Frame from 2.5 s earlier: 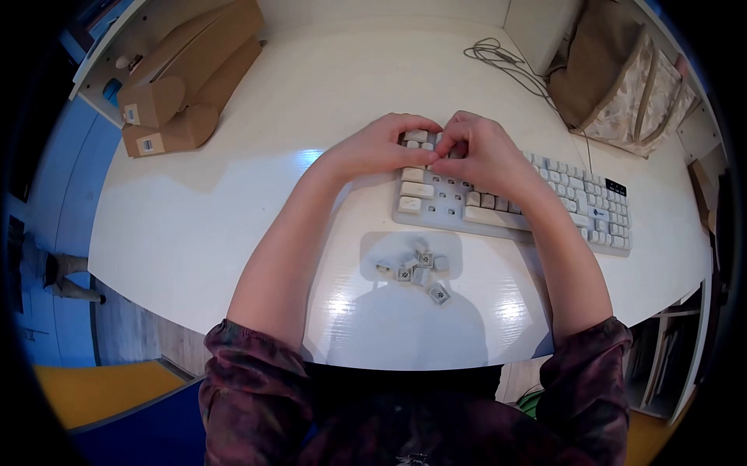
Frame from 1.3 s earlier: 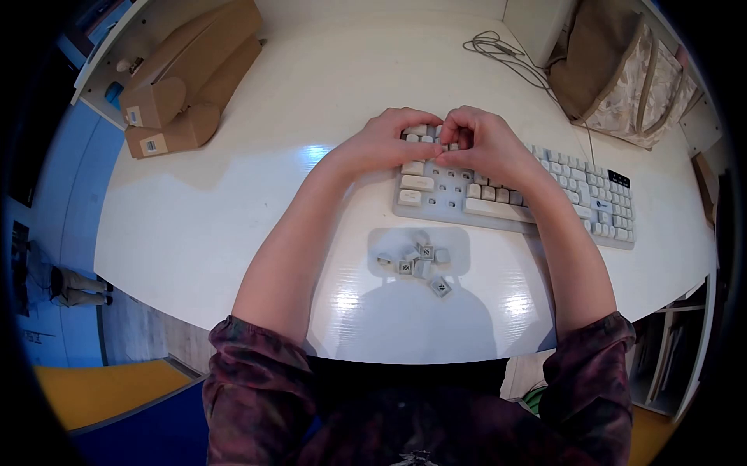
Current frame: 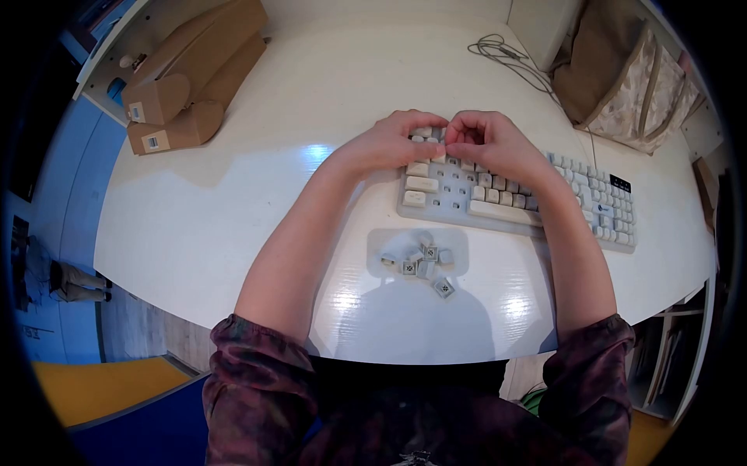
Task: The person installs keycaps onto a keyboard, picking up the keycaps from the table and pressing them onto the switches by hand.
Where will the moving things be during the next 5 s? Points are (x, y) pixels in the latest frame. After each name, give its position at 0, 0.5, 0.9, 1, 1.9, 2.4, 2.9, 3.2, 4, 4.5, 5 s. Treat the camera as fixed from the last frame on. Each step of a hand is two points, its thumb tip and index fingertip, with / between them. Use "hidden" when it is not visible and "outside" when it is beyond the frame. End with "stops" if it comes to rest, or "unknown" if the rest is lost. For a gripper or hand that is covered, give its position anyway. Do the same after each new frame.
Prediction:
left hand: (447, 153)/(444, 128) (445, 154)/(443, 127) (437, 150)/(440, 125) (436, 149)/(440, 125) (434, 149)/(443, 129) (434, 141)/(446, 129) (438, 155)/(442, 130) (439, 150)/(443, 127) (437, 156)/(441, 129) (434, 140)/(439, 126) (439, 141)/(442, 128)
right hand: (449, 152)/(451, 150) (446, 149)/(451, 150) (447, 150)/(450, 151) (446, 152)/(450, 151) (446, 175)/(448, 162) (444, 164)/(448, 159) (443, 163)/(446, 156) (444, 161)/(448, 153) (442, 159)/(452, 152) (434, 166)/(442, 164) (432, 232)/(440, 220)

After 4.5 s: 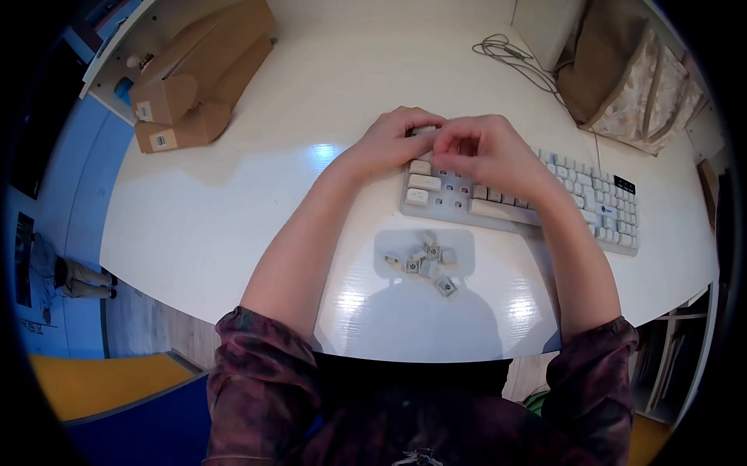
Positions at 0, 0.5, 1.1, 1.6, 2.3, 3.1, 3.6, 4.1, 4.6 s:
white keycap: (428, 238) (427, 231) (464, 154) stops
left hand: (437, 140)/(443, 126) (442, 141)/(445, 128) (446, 145)/(446, 131) (452, 151)/(447, 127) (456, 154)/(453, 128) stops
right hand: (436, 165)/(445, 164) (434, 231)/(442, 219) (465, 168)/(468, 152) (462, 166)/(464, 154) stops

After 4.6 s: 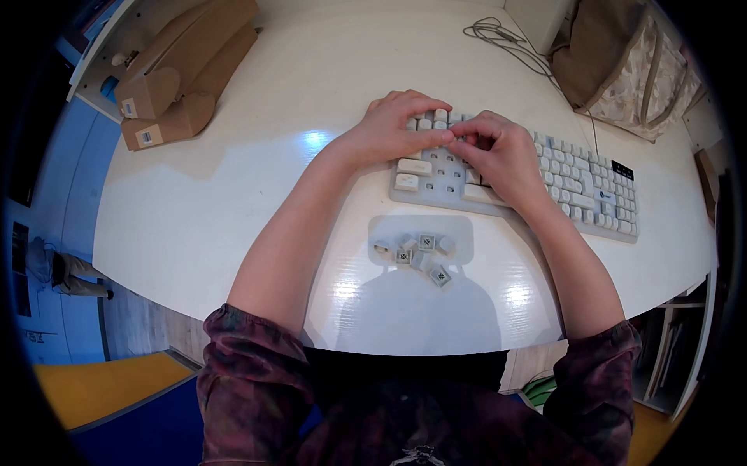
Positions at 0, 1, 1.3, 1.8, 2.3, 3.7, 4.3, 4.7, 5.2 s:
left hand: (447, 142)/(441, 110) (449, 140)/(442, 110) (451, 139)/(446, 111) (446, 138)/(441, 112) (448, 138)/(443, 110) (451, 133)/(444, 110) (447, 135)/(445, 109) (447, 138)/(444, 109) (449, 125)/(442, 109)
right hand: (455, 145)/(455, 135) (470, 148)/(460, 138) (470, 161)/(461, 144) (459, 147)/(458, 138) stops

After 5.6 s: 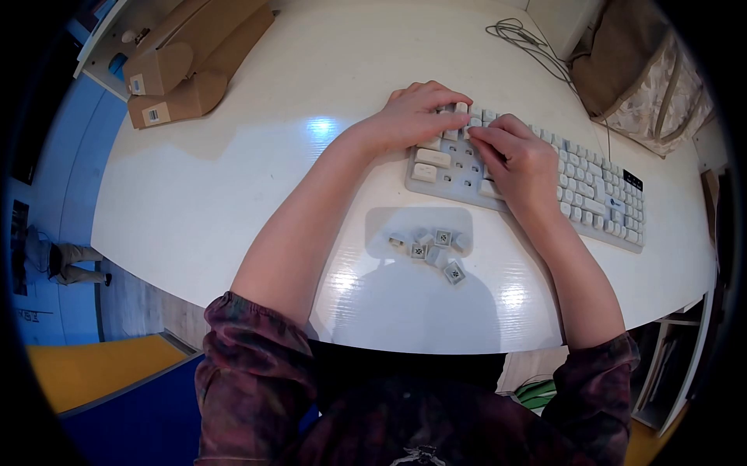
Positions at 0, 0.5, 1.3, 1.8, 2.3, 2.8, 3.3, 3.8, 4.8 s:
left hand: (466, 125)/(464, 104) (464, 131)/(467, 106) (464, 134)/(466, 103) (465, 130)/(465, 104) (461, 108)/(464, 105) (468, 117)/(463, 104) (466, 134)/(462, 103) (465, 139)/(465, 105) (468, 131)/(467, 105)

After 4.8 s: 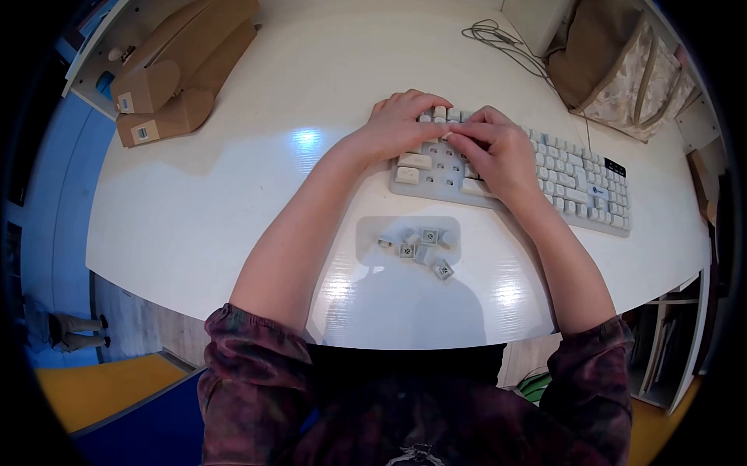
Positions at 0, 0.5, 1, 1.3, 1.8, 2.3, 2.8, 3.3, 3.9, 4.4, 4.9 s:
left hand: (447, 133)/(445, 108) (447, 137)/(445, 108) (447, 133)/(443, 107) (446, 128)/(445, 107) (447, 117)/(444, 106) (449, 124)/(447, 108) (446, 124)/(442, 106) (446, 127)/(443, 106) (437, 134)/(442, 107) (440, 141)/(445, 103) (443, 135)/(444, 107)

